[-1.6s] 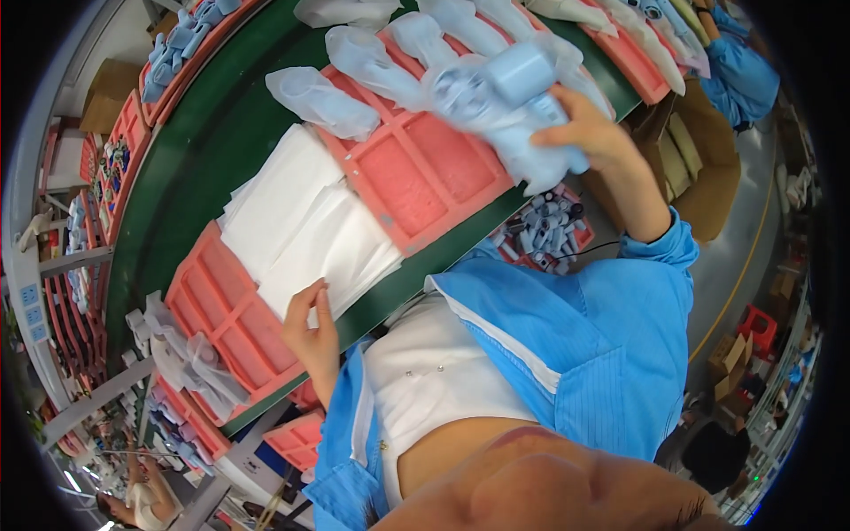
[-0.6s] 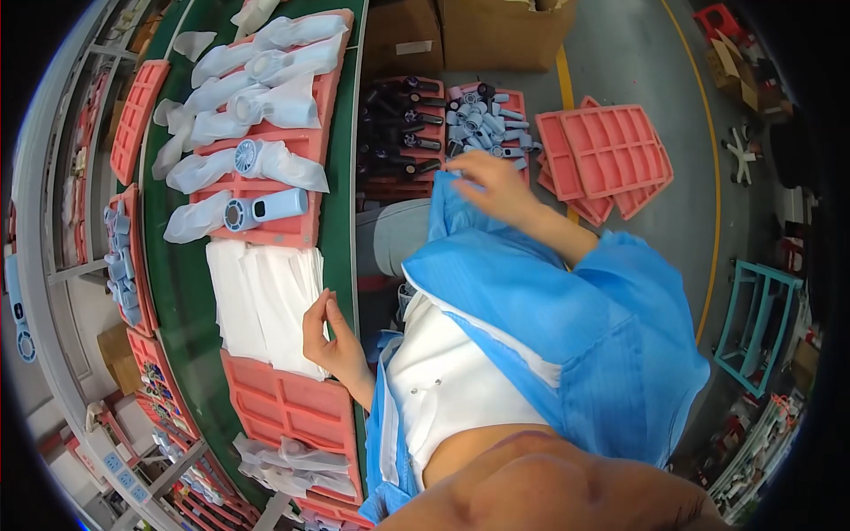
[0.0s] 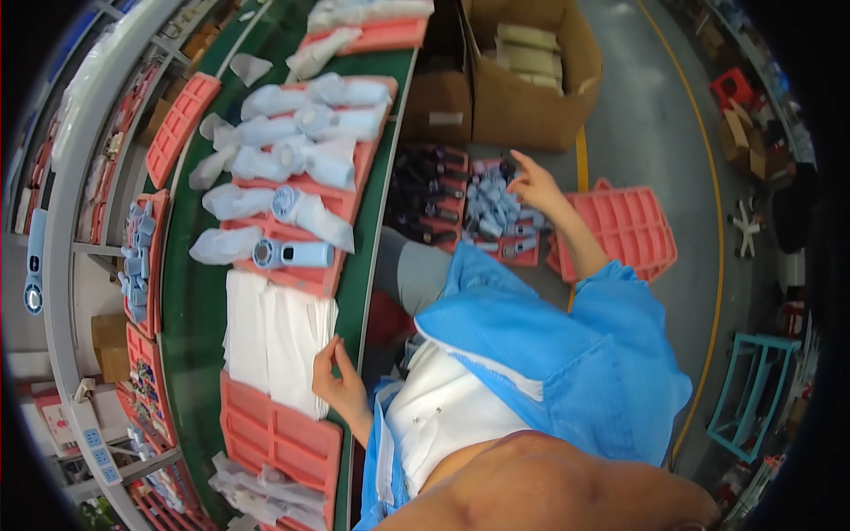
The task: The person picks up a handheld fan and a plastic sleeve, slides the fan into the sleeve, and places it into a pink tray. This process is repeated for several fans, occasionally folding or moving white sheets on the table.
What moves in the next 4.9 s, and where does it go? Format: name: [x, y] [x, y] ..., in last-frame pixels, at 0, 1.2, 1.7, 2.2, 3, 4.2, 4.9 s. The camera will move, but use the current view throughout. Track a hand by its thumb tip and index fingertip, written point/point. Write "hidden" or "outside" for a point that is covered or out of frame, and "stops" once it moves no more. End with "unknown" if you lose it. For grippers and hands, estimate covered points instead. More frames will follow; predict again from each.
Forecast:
light blue handheld fan: hidden hidden outside outside [262, 217] [276, 228] [276, 228]
light blue handheld fan: hidden hidden hidden hidden hidden outside [337, 71]
left hand: [336, 349]/[335, 341] [310, 344]/[295, 328] [347, 354]/[326, 335] [325, 343]/[311, 319] [322, 310]/[292, 286] [357, 334]/[334, 316] [354, 330]/[328, 314]
right hand: [514, 183]/[511, 152] outside outside outside [279, 234]/[268, 215] outside [349, 76]/[348, 67]

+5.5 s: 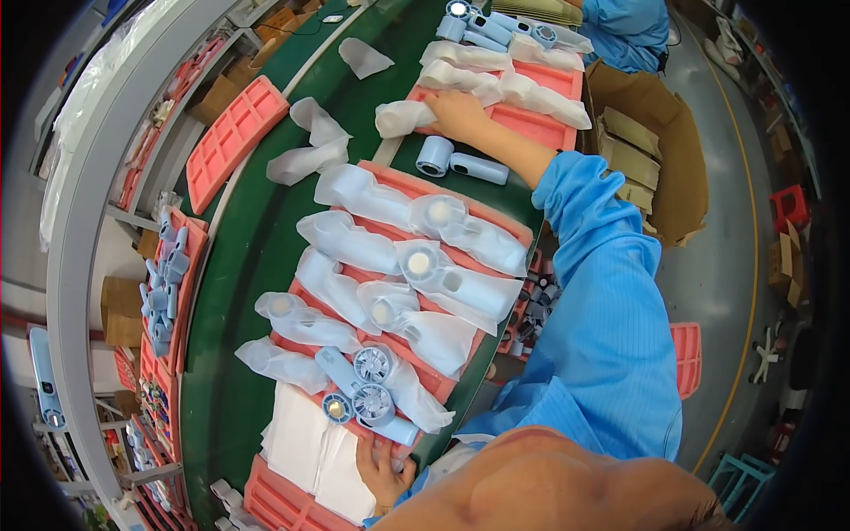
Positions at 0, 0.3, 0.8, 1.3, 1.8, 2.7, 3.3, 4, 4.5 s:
sleeved white fan: [418, 115] [439, 92] [458, 106] stops
pair of light blue fans: [467, 24] [467, 24] [475, 25] [456, 28] [466, 4] [329, 305] [339, 300] stops
pair of light blue fans: [522, 28] [522, 28] hidden hidden hidden hidden [498, 25] [498, 24] [498, 17]
left hand: [407, 461]/[389, 443] [406, 460]/[389, 443] [409, 461]/[391, 444] [423, 458]/[403, 443] [421, 463]/[400, 449] [403, 451]/[388, 431] [404, 454]/[386, 438] [413, 476]/[392, 461] [412, 460]/[390, 445]
right hand: [435, 122]/[436, 105] [451, 104]/[455, 89] [483, 30]/[494, 12] [426, 61]/[431, 39] [461, 20]/[486, 3] [335, 319]/[332, 288] [519, 24]/[527, 20] [508, 37]/[513, 27] [505, 22]/[500, 6]

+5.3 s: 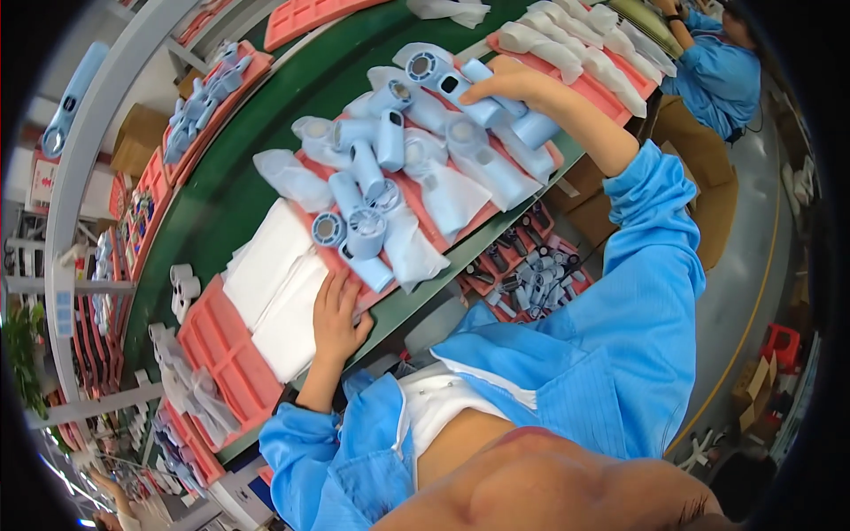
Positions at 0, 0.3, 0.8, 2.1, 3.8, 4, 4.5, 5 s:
pair of light blue fans: [475, 97] [456, 109] [452, 83] hidden [363, 165] stops
white handheld fan: hidden hidden [189, 302] [189, 302] [189, 302] [210, 259] [120, 269] [150, 255]
translucent plastic sleeve: hidden hidden hidden hidden [307, 303] [258, 336] [180, 305] [199, 276]
left hand: [360, 312]/[354, 283] [363, 311]/[359, 281] [352, 309]/[344, 286] [334, 255]/[329, 251] [290, 295]/[287, 292] [248, 329]/[246, 327] [167, 296]/[166, 292] [190, 272]/[188, 267]
right hand: [463, 102]/[469, 92] [432, 121]/[456, 99] [403, 62]/[423, 49] [450, 119]/[453, 96] [217, 254]/[200, 235] [227, 252]/[219, 230] [146, 230]/[138, 192] [190, 230]/[170, 195]

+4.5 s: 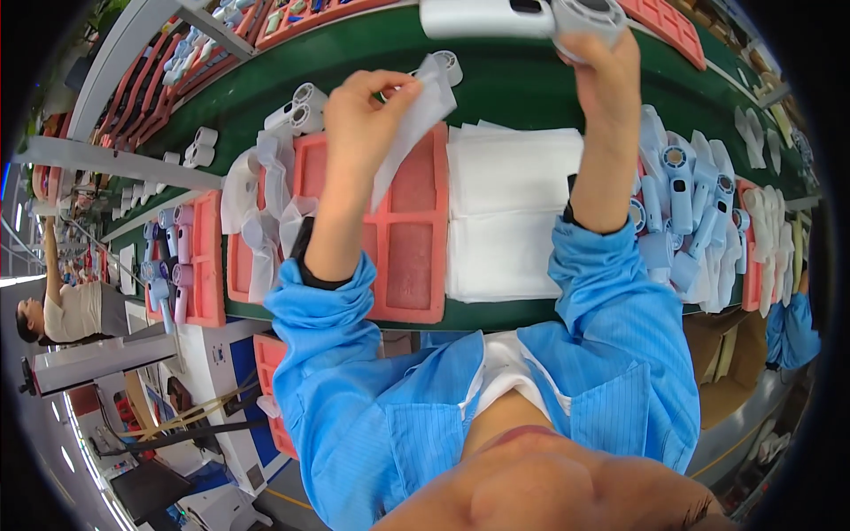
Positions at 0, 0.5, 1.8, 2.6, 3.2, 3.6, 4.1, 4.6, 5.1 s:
white handheld fan: [531, 17] [555, 59] [548, 81] [482, 74] [459, 62] [449, 88] [444, 104] [436, 135] [456, 145]
translucent plastic sleeve: [416, 117] [456, 108] [482, 111] [481, 71] [458, 54] [450, 77] [444, 98] [436, 127] [456, 134]
left hand: [408, 91]/[407, 85] [447, 95]/[446, 87] [470, 91]/[468, 93] [481, 106]/[483, 77] [434, 104]/[390, 70] [435, 97]/[418, 51] [413, 108]/[382, 58] [444, 161]/[429, 86] [441, 157]/[430, 91]
right hand: [572, 35]/outside [579, 91]/[589, 40] [566, 98]/[577, 55] [466, 95]/[477, 38] [454, 100]/[453, 74] [448, 128]/[435, 97] [454, 136]/[441, 111] [466, 144]/[455, 121] [462, 155]/[464, 135]

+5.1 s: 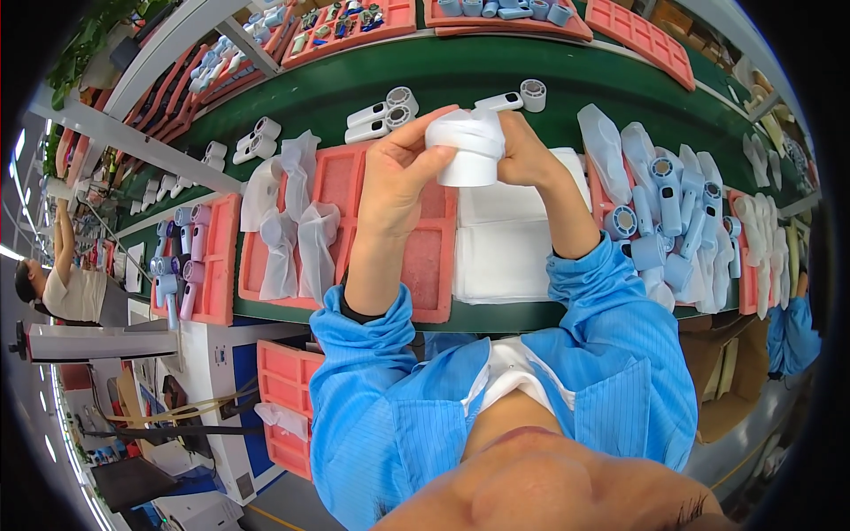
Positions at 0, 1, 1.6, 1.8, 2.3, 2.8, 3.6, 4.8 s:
white handheld fan: [466, 146] [530, 35] [644, 120] stops
translucent plastic sleeve: [466, 137] [528, 34] [644, 120] stops
white handheld fan: [514, 100] [514, 100] [535, 97] [539, 62] [667, 183] [633, 217] [561, 209] [538, 155]
translucent plastic sleeve: hidden hidden [518, 174] [526, 173] [531, 180] [563, 191] [543, 199] [530, 152]
left hand: [454, 153]/[444, 102] [451, 109]/[447, 108] [571, 190]/[564, 184] [556, 179]/[551, 176] [562, 192]/[557, 186] [561, 188]/[556, 186] [542, 258]/[555, 225] [487, 138]/[488, 148]
right hand: [470, 163]/[471, 145] [522, 67]/[530, 55] [546, 100]/[546, 84] [537, 53]/[547, 35] [657, 195]/[675, 175] [601, 236]/[618, 183] [544, 212]/[574, 172] [549, 185]/[550, 168]

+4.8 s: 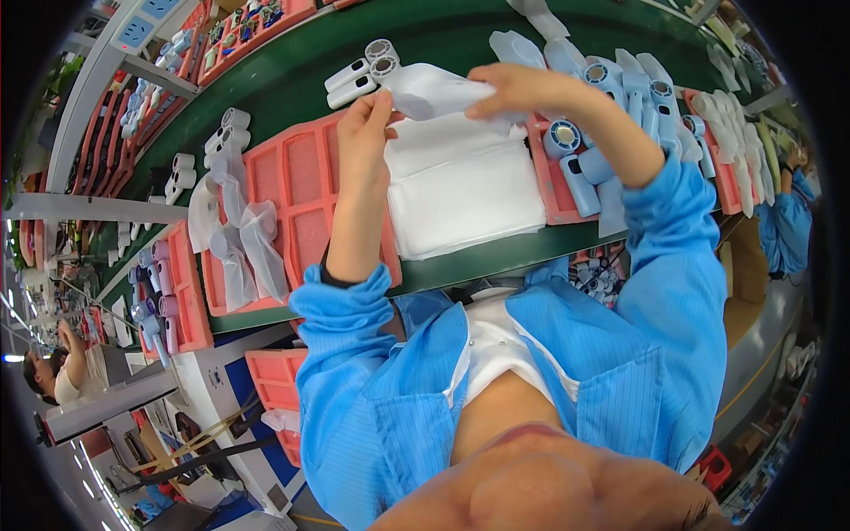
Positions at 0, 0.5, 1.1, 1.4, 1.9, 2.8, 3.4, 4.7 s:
white handheld fan: [445, 93] [447, 15] [467, 18] [484, 22] [484, 22] [484, 22] [484, 22] hidden
translucent plastic sleeve: [442, 93] [447, 15] [467, 18] [484, 22] [484, 22] [484, 22] [484, 22] hidden
white handheld fan: [363, 82] [363, 82] [468, 21] [566, 104] [516, 137] [497, 146] [497, 133] [471, 11]
translucent plastic sleeve: hidden [440, 122] [475, 108] [476, 125] [435, 113] [481, 141] [488, 130] [471, 11]
white handheld fan: [356, 66] [356, 66] [356, 66] [356, 66] [356, 66] [356, 66] [356, 66] [484, 8]
left hand: [389, 92]/[394, 102] [491, 114]/[475, 105] [470, 103]/[464, 102] [466, 114]/[465, 116] [421, 119]/[426, 116] [508, 163]/[508, 124] [502, 168]/[482, 152] [488, 106]/[482, 107]
right hand: [467, 120]/[469, 103] [446, 51]/[447, 28] [483, 37]/outside [577, 129]/[589, 70] [509, 171]/[520, 104] [478, 172]/[506, 100] [495, 171]/[516, 146] [521, 22]/outside

